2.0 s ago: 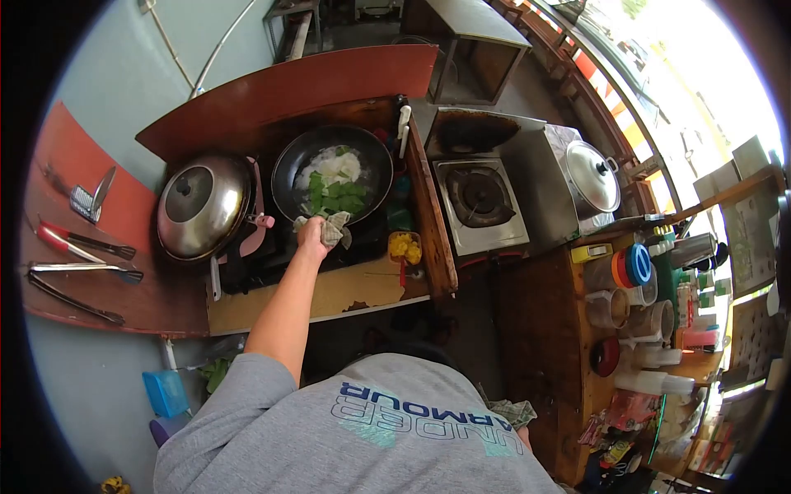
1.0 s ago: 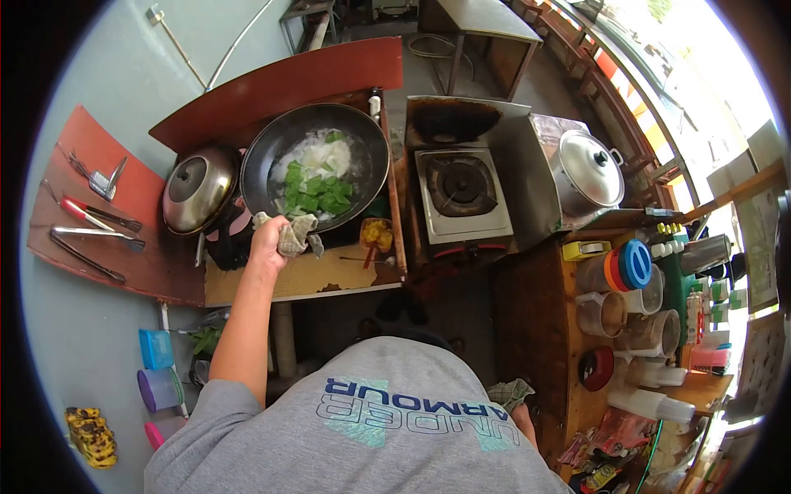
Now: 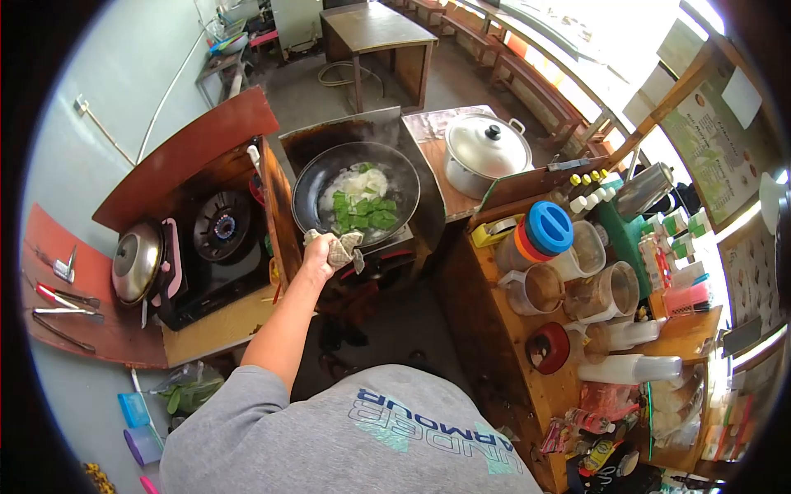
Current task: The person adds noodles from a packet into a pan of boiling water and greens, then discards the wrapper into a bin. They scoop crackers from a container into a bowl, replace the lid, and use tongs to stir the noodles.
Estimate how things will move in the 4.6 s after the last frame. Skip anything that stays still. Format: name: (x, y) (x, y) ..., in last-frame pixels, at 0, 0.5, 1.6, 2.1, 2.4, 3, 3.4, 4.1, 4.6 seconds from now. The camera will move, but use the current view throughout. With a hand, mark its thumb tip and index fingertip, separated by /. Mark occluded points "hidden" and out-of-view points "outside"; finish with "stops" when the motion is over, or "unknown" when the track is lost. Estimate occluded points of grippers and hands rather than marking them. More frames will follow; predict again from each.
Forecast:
grey-green cloth: (342, 249) (348, 238) (446, 364) (489, 397) (492, 393) (476, 375) (454, 367) (334, 313) (215, 328)
grey-green cloth: (507, 436) hidden (482, 369) hidden hidden hidden hidden (331, 362) (218, 368)
left hand: (335, 237)/(340, 234) (346, 224)/(346, 224) (444, 361)/(446, 364) (383, 259)/(378, 268) (371, 261)/(385, 269) (380, 265)/(382, 277) (278, 341)/(274, 348) (244, 288)/(236, 282) (196, 335)/(203, 322)
right hand: (495, 418)/(493, 414) (514, 422)/(514, 414) (455, 381)/(458, 371) (493, 408)/(496, 401) (498, 407)/(499, 400) (484, 388)/(486, 380) (458, 382)/(459, 373) (329, 330)/(325, 313) (204, 348)/(202, 328)

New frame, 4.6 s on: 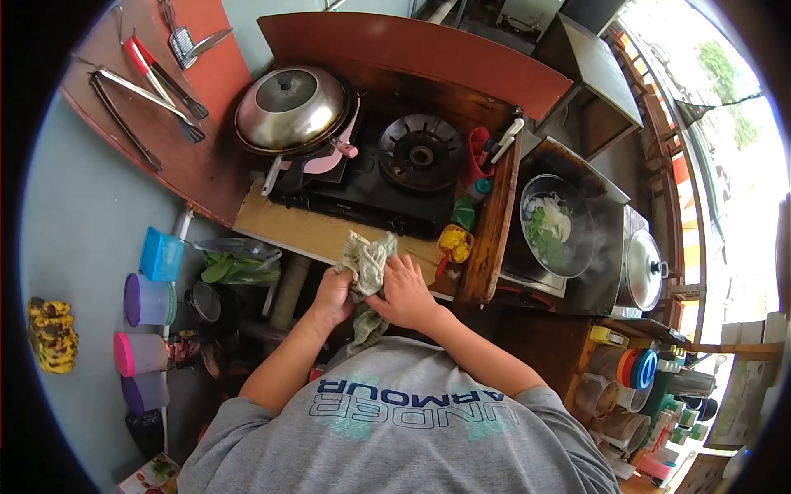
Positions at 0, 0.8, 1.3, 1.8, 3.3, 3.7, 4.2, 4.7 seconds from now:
grey-green cloth: (367, 261) (347, 232) stops
pink noodle packet: outside outside outside outside (544, 483) (628, 378) (650, 259) (643, 235)
left hand: (354, 265)/(369, 252) (362, 239)/(370, 227) (368, 262)/(371, 228) (372, 285)/(366, 270) (543, 422)/(546, 411) (630, 366)/(625, 364) (643, 246)/(641, 238) (629, 224)/(629, 227)
right hand: (372, 297)/(381, 271) (456, 361)/(468, 354) (459, 393)/(466, 391) (474, 391)/(475, 392) (528, 486)/(549, 486) (605, 388)/(635, 367) (632, 272)/(659, 258) (642, 246)/(660, 245)

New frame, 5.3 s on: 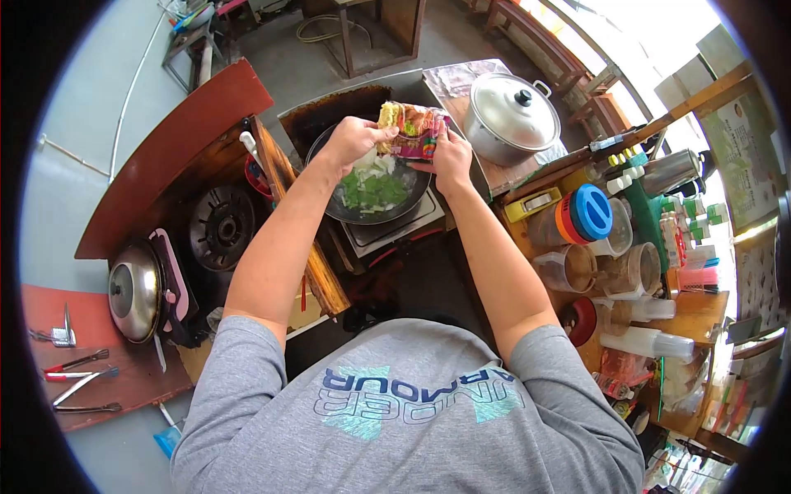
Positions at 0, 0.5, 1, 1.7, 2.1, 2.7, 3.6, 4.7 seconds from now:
pink noodle packet: (414, 131) (425, 145) (394, 146) (447, 165) (534, 232) (429, 180) (533, 364) outside
instant noodle block: (387, 121) (387, 198) (379, 192) (379, 192) (379, 192) (379, 192) (379, 192) hidden
left hand: (397, 129)/(395, 135) (374, 206)/(380, 183) (418, 302)/(405, 290) (413, 245)/(403, 255) (401, 243)/(413, 249) (414, 325)/(410, 326) (515, 352)/(517, 351) outside
right hand: (442, 121)/(424, 127) (445, 128)/(442, 143) (401, 135)/(408, 134) (458, 168)/(454, 162) (535, 232)/(527, 223) (447, 164)/(445, 161) (507, 367)/(504, 366) outside

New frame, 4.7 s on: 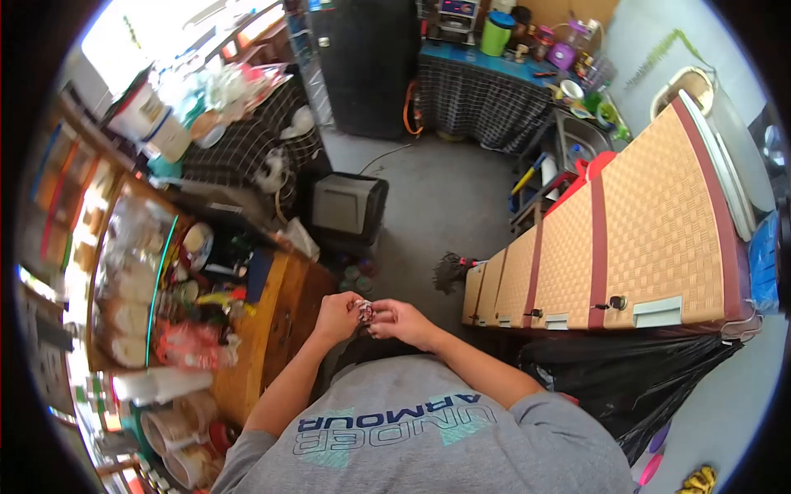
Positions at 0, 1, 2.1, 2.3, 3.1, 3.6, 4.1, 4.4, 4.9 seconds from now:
small cream dish: hidden hidden (181, 247) (186, 239) (174, 234) (178, 307) (183, 317) (181, 265) (194, 240)
small blue leaf-shaped dish: hidden hidden hidden hidden (189, 236) (185, 239) (182, 240) (189, 238) (216, 274)
left hand: (361, 304)/(362, 304) (364, 183)/(363, 184) (201, 291)/(201, 289) (193, 252)/(192, 249) (178, 243)/(178, 243) (188, 316)/(188, 317) (188, 324)/(187, 323) (186, 275)/(185, 272) (207, 280)/(198, 266)
right hand: (376, 320)/(372, 314) (461, 354)/(466, 358) (368, 341)/(373, 326) (338, 345)/(347, 331) (298, 326)/(303, 320) (198, 243)/(201, 243) (194, 239)/(197, 236) (206, 237)/(207, 232) (246, 271)/(238, 272)

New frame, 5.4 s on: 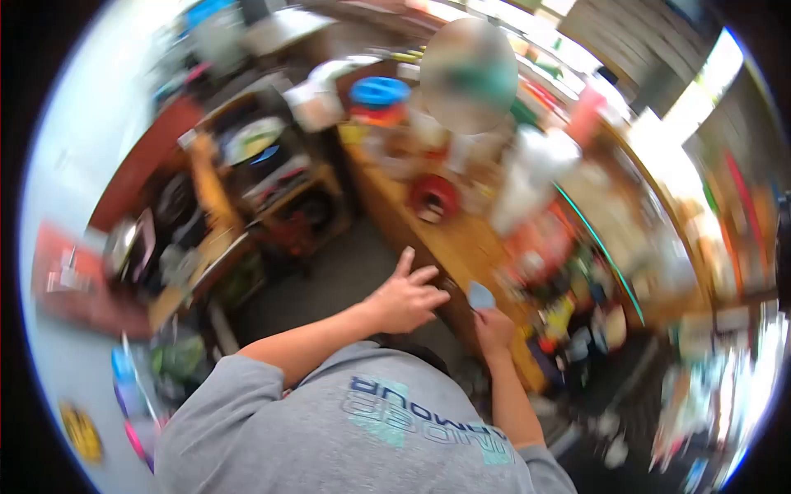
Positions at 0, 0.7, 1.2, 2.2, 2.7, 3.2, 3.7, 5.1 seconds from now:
small blue leaf-shaped dish: (481, 296) hidden hidden hidden (479, 257) stops
translucent cracker container: hidden (123, 421) (136, 426) (115, 246) (261, 212) (384, 259) (461, 325) (471, 305)
pink round lid: hidden (114, 425) (119, 426) (100, 263) (220, 202) (348, 229) (437, 298) (448, 249)
left hand: (431, 316)/(444, 296) (123, 367)/(121, 371) (128, 424)/(123, 440) (128, 275)/(111, 267) (227, 249)/(236, 199) (363, 230)/(369, 196) (443, 310)/(459, 265) (467, 231)/(460, 253)
right hand: (476, 315)/(478, 311) (373, 197)/(386, 195) (274, 222)/(289, 215) (185, 218)/(188, 245) (301, 199)/(284, 204) (425, 274)/(412, 254) (489, 340)/(474, 320) (490, 334)/(481, 316)

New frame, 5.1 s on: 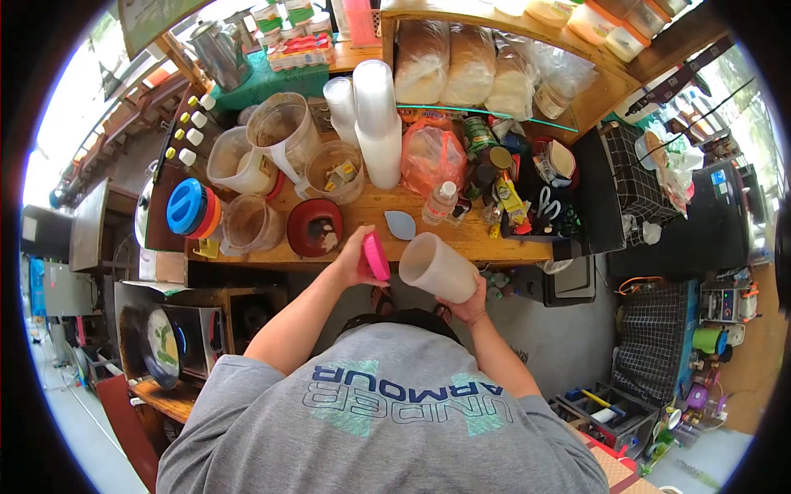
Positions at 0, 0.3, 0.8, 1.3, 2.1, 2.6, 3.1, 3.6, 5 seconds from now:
small blue leaf-shaped dish: (399, 225) (399, 225) (399, 225) (407, 229) hidden hidden hidden hidden (453, 245)
translucent cracker container: (439, 268) (449, 273) (468, 282) (508, 301) (485, 289) (500, 289) (495, 289) (479, 282) (471, 253)
pink round lid: (376, 256) (367, 234) (366, 222) stops
left hand: (372, 227)/(386, 245) (341, 230)/(364, 230) (375, 242)/(377, 249) (408, 237)/(406, 245) (509, 310)/(513, 301) (500, 304)/(503, 296) (494, 292)/(502, 285) (455, 255)/(477, 261) (430, 239)/(431, 246)
right hand: (477, 272)/(454, 264) (488, 280)/(462, 269) (505, 292)/(478, 280) (538, 296)/(508, 278) (514, 254)/(478, 269) (525, 261)/(496, 285) (517, 257)/(496, 290) (506, 251)/(485, 278) (508, 249)/(480, 248)

